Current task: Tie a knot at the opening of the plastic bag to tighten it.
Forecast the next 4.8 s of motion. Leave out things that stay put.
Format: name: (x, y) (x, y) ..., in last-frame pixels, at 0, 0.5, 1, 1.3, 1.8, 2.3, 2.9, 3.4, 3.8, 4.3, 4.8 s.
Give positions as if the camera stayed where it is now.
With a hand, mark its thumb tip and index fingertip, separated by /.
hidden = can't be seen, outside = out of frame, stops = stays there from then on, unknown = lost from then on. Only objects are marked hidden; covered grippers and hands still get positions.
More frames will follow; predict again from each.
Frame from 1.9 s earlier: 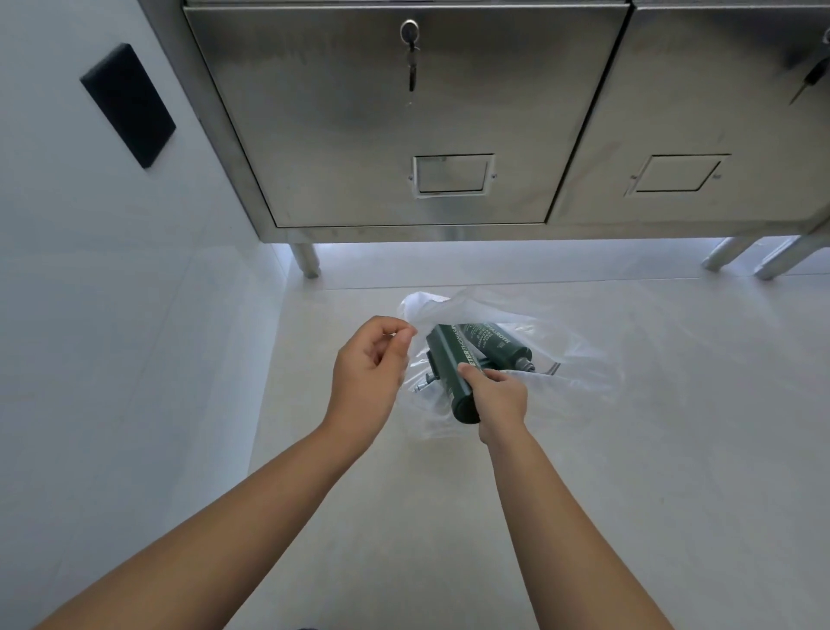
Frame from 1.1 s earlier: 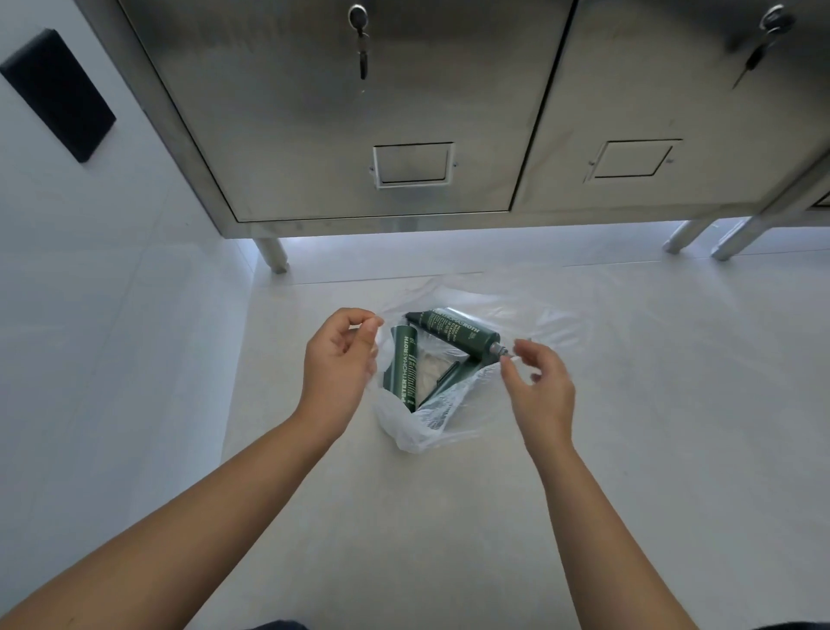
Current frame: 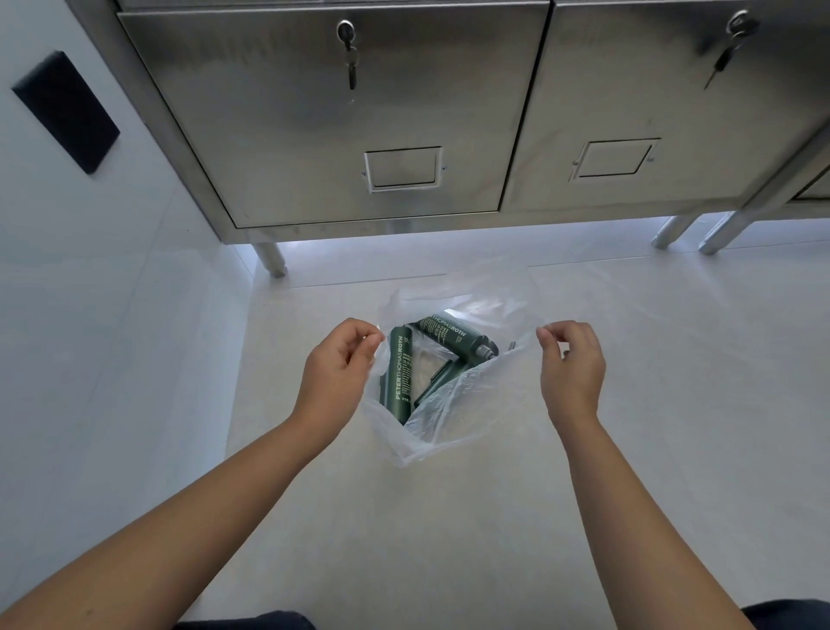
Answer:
translucent plastic bag: (451, 370) (455, 395) (440, 403) (431, 425) (432, 421) (425, 429) (429, 428) (429, 427) (431, 421) (433, 415) (436, 416)
dark green bottle: (398, 374) (438, 390) (423, 402) (415, 408) (413, 405) hidden hidden hidden hidden hidden hidden
left hand: (374, 334)/(382, 344) (429, 325)/(439, 338) (426, 307)/(430, 320) (430, 345)/(439, 358) (421, 347)/(437, 350) (447, 369)/(443, 361) (442, 357)/(435, 365) (452, 378)/(445, 385) (451, 381)/(450, 393) (438, 366)/(435, 363) (451, 372)/(452, 373)
right hand: (543, 331)/(537, 333) (509, 326)/(508, 335) (466, 306)/(468, 322) (444, 344)/(453, 352) (463, 351)/(458, 341) (442, 363)/(439, 360) (440, 376)/(437, 363) (451, 365)/(456, 369) (464, 362)/(464, 365) (458, 371)/(457, 373) (457, 367)/(459, 372)

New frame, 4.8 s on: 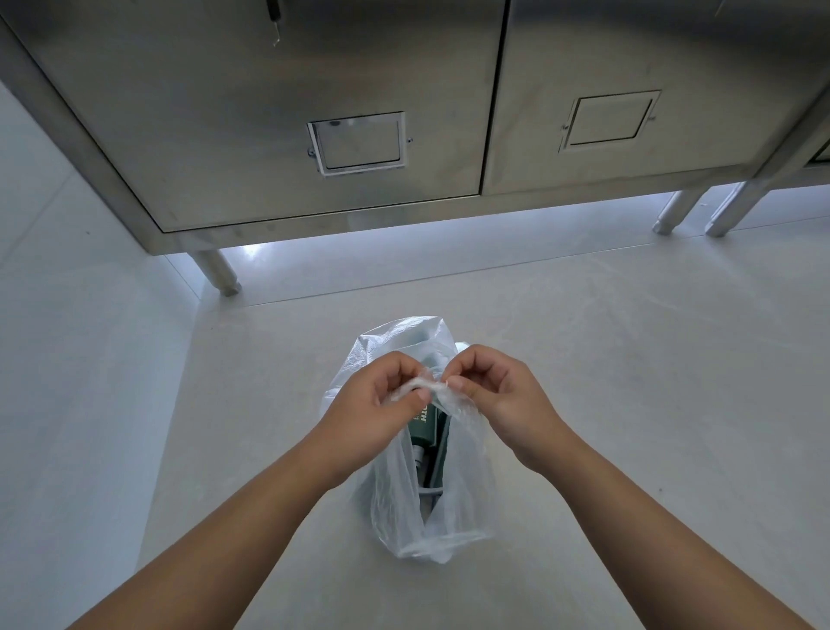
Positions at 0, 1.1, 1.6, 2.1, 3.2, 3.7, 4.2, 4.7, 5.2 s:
translucent plastic bag: (415, 452) (414, 434) (411, 431) (411, 435) (416, 450) (431, 457) (431, 461) (439, 478) (435, 483)
left hand: (432, 386)/(434, 386) (328, 393)/(332, 394) (288, 411)/(295, 408) (291, 382)/(316, 394) (325, 393)/(334, 412) (319, 398)/(325, 416) (340, 389)/(354, 404) (417, 365)/(427, 377) (437, 381)/(441, 387)
right hand: (442, 378)/(444, 383) (527, 394)/(523, 395) (561, 413)/(556, 410) (528, 389)/(527, 395) (527, 391)/(526, 403) (550, 397)/(550, 407) (530, 373)/(521, 390) (462, 369)/(459, 384) (443, 378)/(453, 380)

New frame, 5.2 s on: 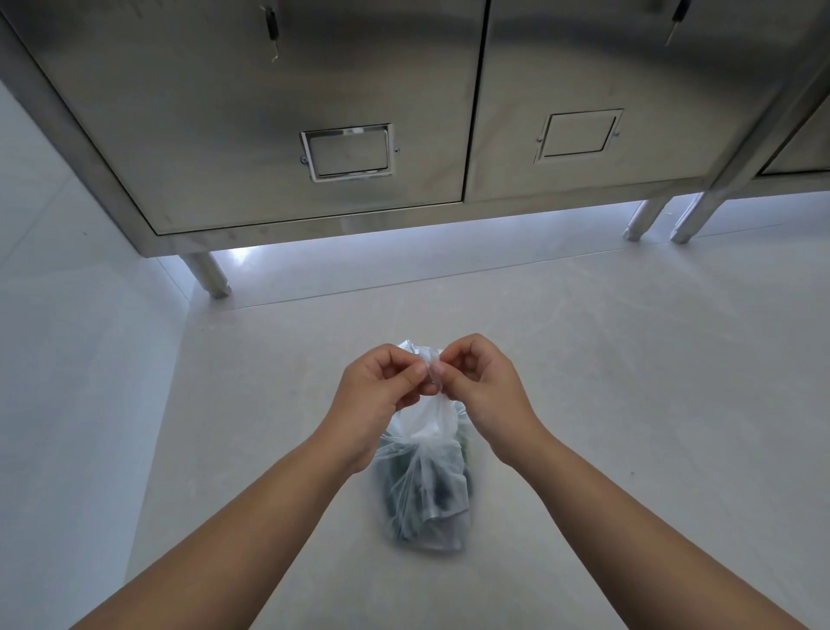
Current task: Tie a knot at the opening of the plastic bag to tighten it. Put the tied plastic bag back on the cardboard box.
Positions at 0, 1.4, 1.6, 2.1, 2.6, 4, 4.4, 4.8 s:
translucent plastic bag: (424, 457) (426, 437) (431, 416) (567, 248) hidden hidden hidden hidden
left hand: (425, 366)/(428, 371) (396, 353)/(402, 349) (393, 337)/(394, 338) (374, 172)/(365, 212) unknown
right hand: (430, 363)/(439, 364) (453, 353)/(452, 363) (446, 342)/(445, 350) (554, 164)/(569, 138) unknown

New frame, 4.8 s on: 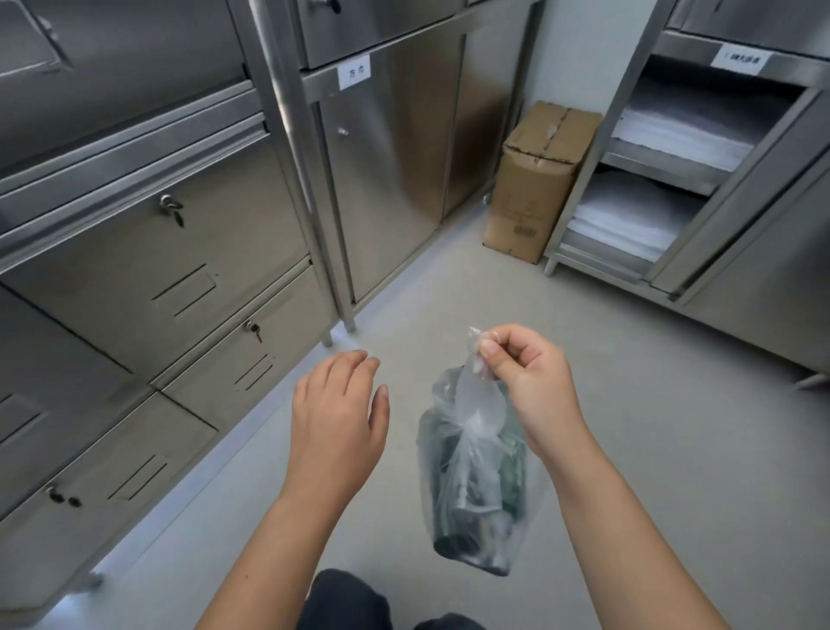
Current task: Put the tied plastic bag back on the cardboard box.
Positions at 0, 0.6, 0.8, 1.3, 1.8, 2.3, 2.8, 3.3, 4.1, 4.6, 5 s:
translucent plastic bag: (476, 464) (432, 307) (440, 267) (549, 190) (595, 160) (566, 105) (554, 56) (577, 30) (580, 12) stops
left hand: (379, 385)/(371, 369) (359, 249)/(360, 248) (383, 228)/(384, 231) (495, 163)/(489, 169) (525, 148)/(523, 147) (525, 92)/(524, 93) (522, 66)/(520, 70) (537, 33)/(535, 31) (558, 1)/(559, 0) outside outside
right hand: (478, 341)/(481, 353) (486, 242)/(477, 241) (499, 212)/(491, 209) (566, 157)/(565, 154) (615, 130)/(612, 126) (589, 83)/(587, 78) (576, 29)/(573, 31) (584, 7)/(583, 9) outside outside outside

